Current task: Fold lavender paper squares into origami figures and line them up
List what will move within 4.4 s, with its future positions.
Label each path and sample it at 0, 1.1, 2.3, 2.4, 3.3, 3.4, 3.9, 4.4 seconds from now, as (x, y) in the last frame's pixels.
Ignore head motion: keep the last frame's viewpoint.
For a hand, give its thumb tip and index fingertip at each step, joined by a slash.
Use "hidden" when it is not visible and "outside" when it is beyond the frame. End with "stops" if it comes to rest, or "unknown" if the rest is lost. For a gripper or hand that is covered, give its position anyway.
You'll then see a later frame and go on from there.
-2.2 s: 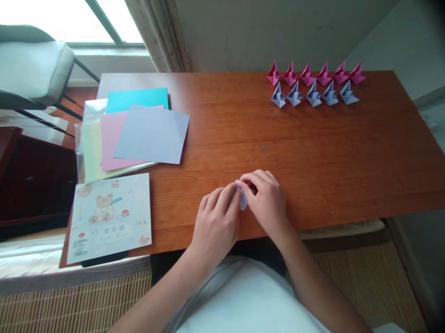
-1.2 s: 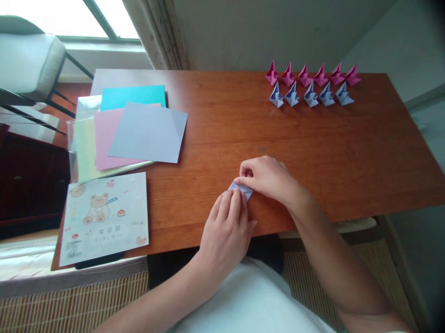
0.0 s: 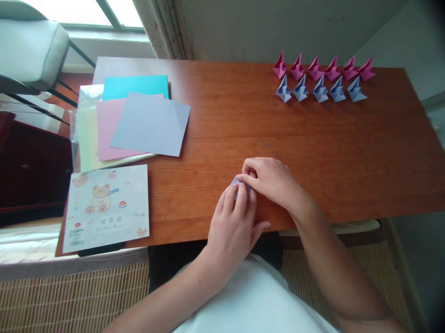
small folded lavender paper: (237, 184) (239, 190) (237, 190) (237, 190) (235, 189) (234, 190) (230, 191) (230, 202)
left hand: (267, 221)/(252, 187) (245, 218)/(238, 194) (238, 219)/(232, 191) (243, 221)/(234, 190) (227, 212)/(233, 196) (227, 209)/(234, 198) (225, 197)/(223, 193) (225, 194)/(223, 180)
right hand: (240, 176)/(247, 179) (240, 177)/(245, 182) (239, 178)/(245, 183) (239, 178)/(245, 183) (246, 192)/(248, 197) (246, 193)/(248, 198) (230, 215)/(220, 216) (259, 206)/(249, 193)

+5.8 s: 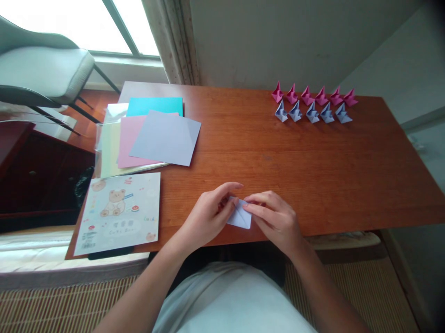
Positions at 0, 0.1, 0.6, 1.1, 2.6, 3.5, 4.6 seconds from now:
small folded lavender paper: (240, 213) (241, 210) (242, 201) (238, 200) (236, 195) (235, 196) (232, 196)
left hand: (237, 200)/(243, 190) (234, 196)/(240, 187) (235, 200)/(240, 198) (234, 206)/(238, 206) (229, 195)/(232, 195) (228, 195)/(232, 195) (241, 230)/(246, 205)
right hand: (253, 211)/(241, 210) (255, 208)/(244, 206) (255, 202)/(248, 199) (252, 205)/(243, 203) (240, 192)/(245, 198) stops

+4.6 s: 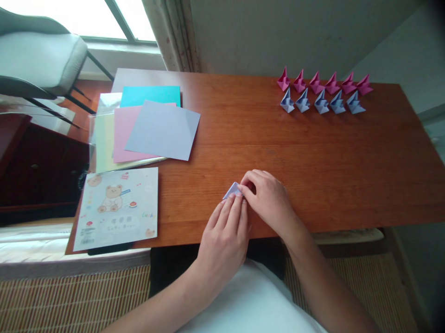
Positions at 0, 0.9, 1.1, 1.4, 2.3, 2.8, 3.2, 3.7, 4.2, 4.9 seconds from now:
left hand: (242, 226)/(248, 201) (228, 191)/(228, 192) (229, 191)/(228, 194) (227, 193)/(229, 193) (222, 193)/(221, 196) (223, 192)/(221, 196) (224, 193)/(222, 196) (224, 192)/(222, 195) (226, 201)/(236, 190) (257, 226)/(244, 195)

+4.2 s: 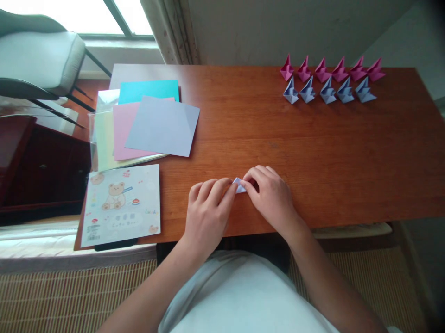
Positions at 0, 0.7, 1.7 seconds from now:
left hand: (227, 197)/(238, 186) (260, 221)/(246, 190) (271, 225)/(254, 190)

